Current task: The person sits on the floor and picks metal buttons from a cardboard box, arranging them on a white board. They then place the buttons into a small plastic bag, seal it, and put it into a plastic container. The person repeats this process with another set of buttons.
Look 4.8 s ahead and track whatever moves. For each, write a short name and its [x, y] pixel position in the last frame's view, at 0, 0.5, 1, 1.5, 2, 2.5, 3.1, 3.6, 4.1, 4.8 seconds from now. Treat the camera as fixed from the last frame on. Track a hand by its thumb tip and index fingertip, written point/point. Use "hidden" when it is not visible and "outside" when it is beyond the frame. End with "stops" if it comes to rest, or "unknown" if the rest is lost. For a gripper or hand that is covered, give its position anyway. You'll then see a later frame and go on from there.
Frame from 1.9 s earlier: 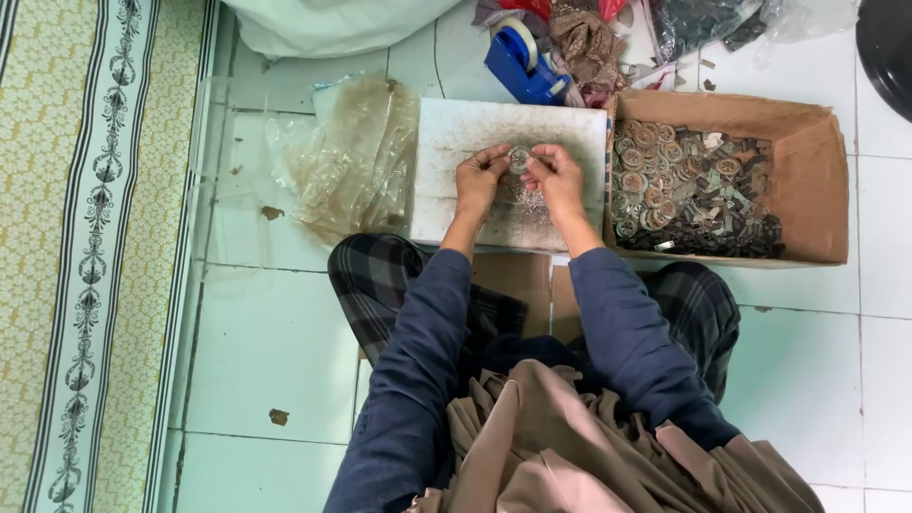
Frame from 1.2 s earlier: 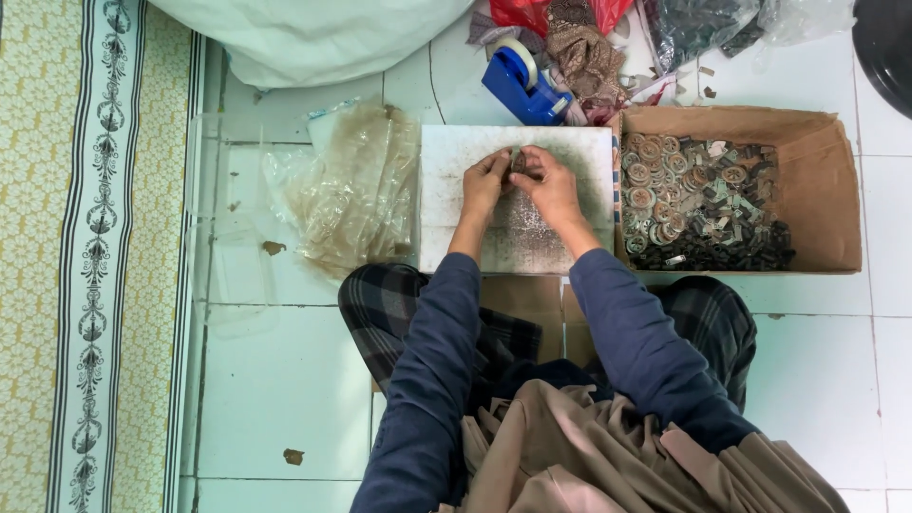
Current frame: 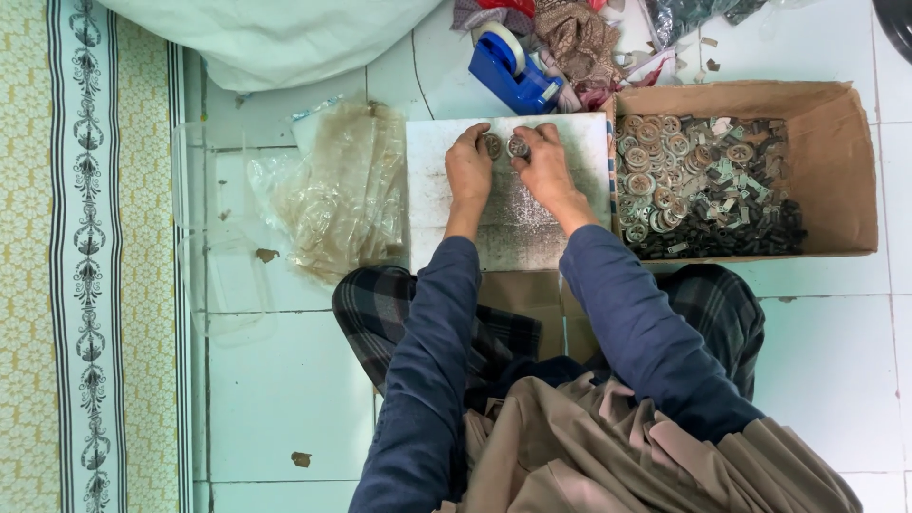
round silver metal button: hidden hidden hidden hidden hidden hidden hidden [643, 182] [544, 164] [486, 171]
round bronze metal button: hidden hidden hidden hidden [669, 177] [663, 180] [662, 177] [667, 178] [632, 168] [513, 171]
left hand: [479, 140]/[484, 123] [543, 138]/[556, 125] [626, 180]/[624, 179] [646, 175]/[648, 171] [650, 179]/[661, 160] [654, 180]/[653, 179] [666, 174]/[668, 168] [659, 181]/[663, 174] [535, 172]/[535, 166] [474, 174]/[470, 172]
right hand: [513, 160]/[517, 130] [599, 144]/[593, 134] [647, 182]/[656, 164] [668, 176]/[676, 169] [682, 180]/[681, 170] [676, 181]/[678, 170] [678, 182]/[679, 173] [665, 184]/[676, 167] [643, 171]/[646, 161] [516, 171]/[518, 159]

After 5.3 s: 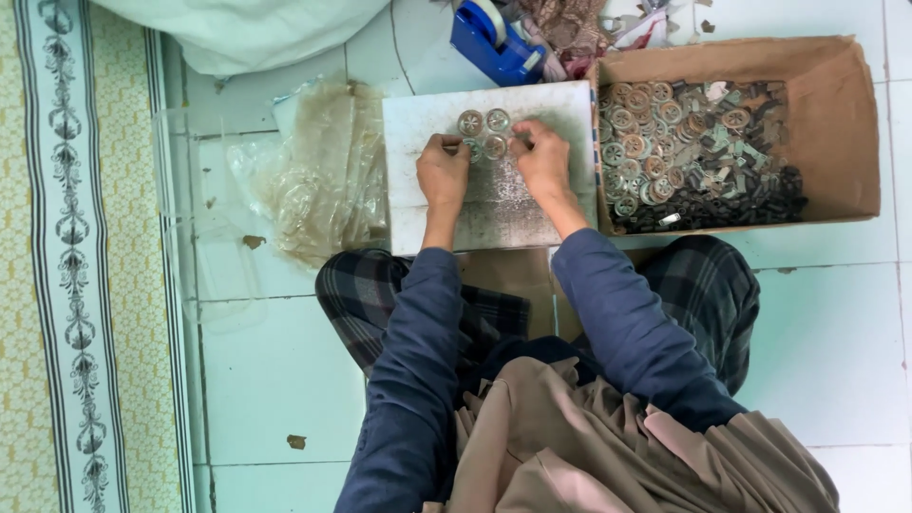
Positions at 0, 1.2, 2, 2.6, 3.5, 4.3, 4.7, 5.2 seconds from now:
round bronze metal button: hidden hidden hidden hidden hidden [552, 164] [468, 195] [467, 196]
round silver metal button: hidden hidden hidden hidden hidden [637, 146] [496, 191] [492, 195]
left hand: [460, 147]/[458, 141] [617, 142]/[616, 137] [463, 165]/[460, 158] [470, 157]/[465, 144] [623, 156]/[623, 151] [551, 166]/[548, 157] [464, 193]/[461, 185] [470, 199]/[461, 183]
right hand: [511, 138]/[513, 126] [635, 143]/[640, 138] [495, 159]/[494, 151] [502, 151]/[504, 144] [652, 160]/[643, 140] [642, 145]/[644, 138] [506, 191]/[503, 181] [501, 191]/[499, 180]

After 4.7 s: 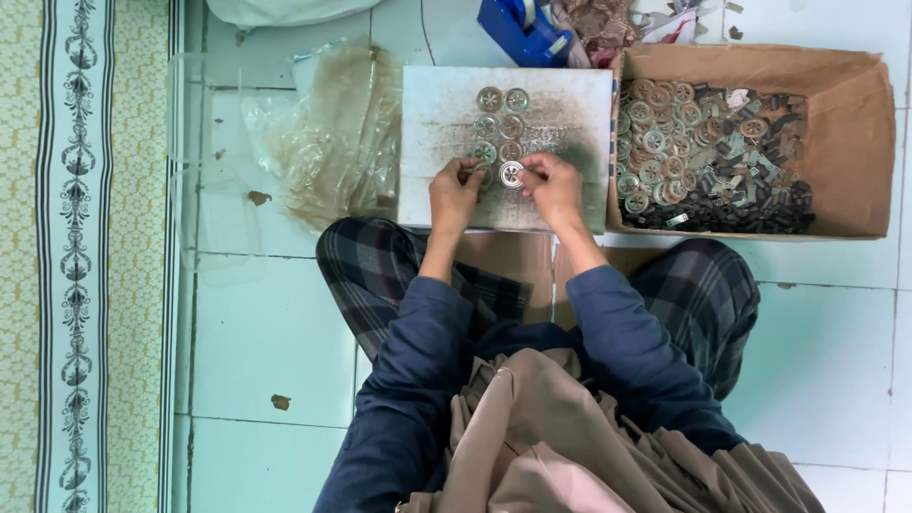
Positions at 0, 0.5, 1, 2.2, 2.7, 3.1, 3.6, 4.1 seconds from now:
round silver metal button: hidden hidden hidden hidden hidden [661, 161] [612, 154] [477, 191]
round silver metal button: hidden hidden hidden hidden [688, 162] [698, 156] [640, 145] [508, 193]
left hand: [479, 170]/[477, 163] [485, 177]/[478, 159] [660, 162]/[676, 152] [642, 183]/[653, 170] [665, 173]/[664, 155] [672, 168]/[674, 152] [621, 157]/[612, 132] [475, 197]/[470, 180]
right hand: [522, 173]/[520, 162] [516, 173]/[516, 161] [697, 154]/[697, 147] [669, 174]/[677, 167] [678, 159]/[682, 156] [687, 152]/[692, 149] [643, 140]/[639, 129] [506, 190]/[507, 181]

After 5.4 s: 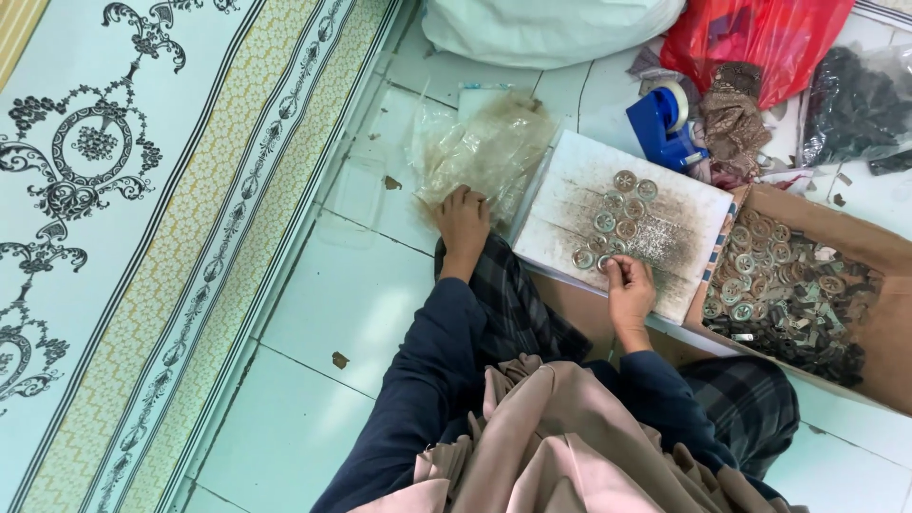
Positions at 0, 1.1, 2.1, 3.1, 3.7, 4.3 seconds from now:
round silver metal button: [583, 258] [583, 258] [583, 258] [583, 258] [587, 261] [646, 223]
round silver metal button: [607, 264] hidden [620, 264] [636, 221] hidden hidden
small clear plastic bag: [463, 178] [578, 259] [581, 230] [604, 225] [616, 224] [630, 219]
left hand: [484, 203]/[482, 200] [531, 225]/[527, 215] [553, 237]/[566, 227] [583, 227]/[595, 209] [591, 220]/[607, 199] [607, 219]/[622, 201]
right hand: [609, 261]/[615, 258] [622, 267]/[628, 274] [616, 260]/[631, 248] [630, 227]/[640, 213] [588, 271]/[595, 251] [678, 228]/[681, 223]

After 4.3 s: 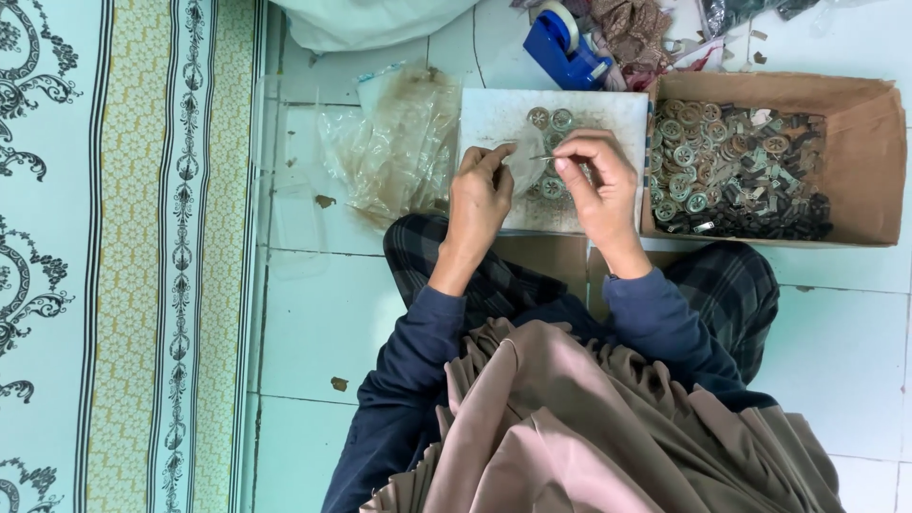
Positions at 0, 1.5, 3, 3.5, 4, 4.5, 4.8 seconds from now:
round copper metal button: hidden hidden hidden hidden [564, 168] [555, 132] hidden
round silver metal button: [551, 187] hidden [586, 130] hidden hidden hidden hidden
small clear plastic bag: [522, 160] [536, 158] [532, 173] [547, 161] [543, 161] [537, 153] [547, 138]
left hand: [501, 167]/[508, 144] [520, 166]/[531, 128] [500, 181]/[524, 152] [514, 162]/[536, 133] [503, 164]/[525, 137] [507, 155]/[521, 127] [508, 143]/[533, 108]
right hand: [557, 154]/[556, 148] [568, 132]/[558, 134] [595, 134]/[609, 129] [587, 139]/[586, 131] [556, 174]/[570, 161] [573, 123]/[578, 120] [576, 90]/[577, 84]

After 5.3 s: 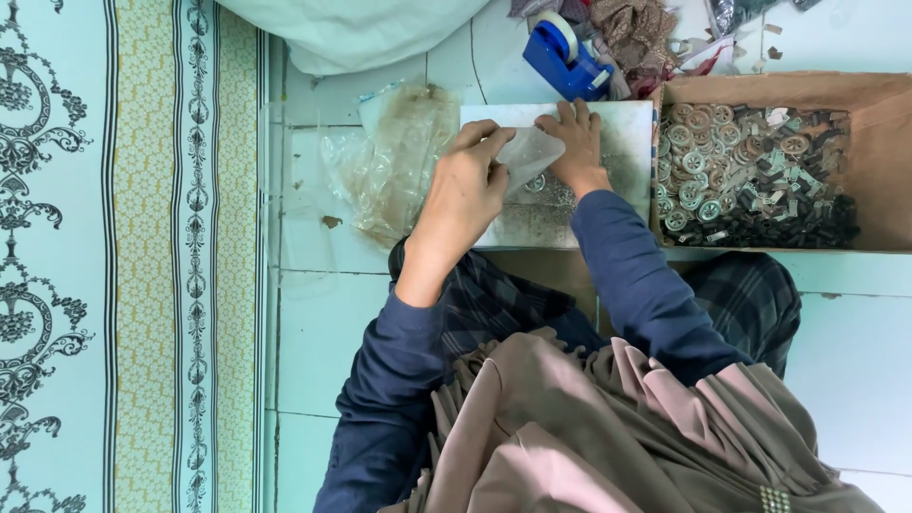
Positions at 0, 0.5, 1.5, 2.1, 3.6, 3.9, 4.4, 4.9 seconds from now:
round bronze metal button: [559, 158] [559, 158] [563, 156] [537, 144] hidden hidden hidden hidden
small clear plastic bag: [529, 154] [526, 157] [526, 163] [526, 156] [521, 161] [515, 168] [525, 174] [522, 164]
left hand: [495, 166]/[509, 129] [494, 172]/[506, 143] [490, 175]/[502, 139] [487, 168]/[507, 127] [483, 178]/[496, 133] [479, 181]/[497, 138] [495, 189]/[514, 148] [492, 177]/[506, 139]
right hand: [537, 131]/[540, 124] [560, 179]/[567, 172] [563, 167]/[574, 146] [552, 137]/[552, 128] [555, 126]/[555, 117] [539, 162]/[544, 150] [552, 161]/[550, 156] [544, 143]/[549, 132]

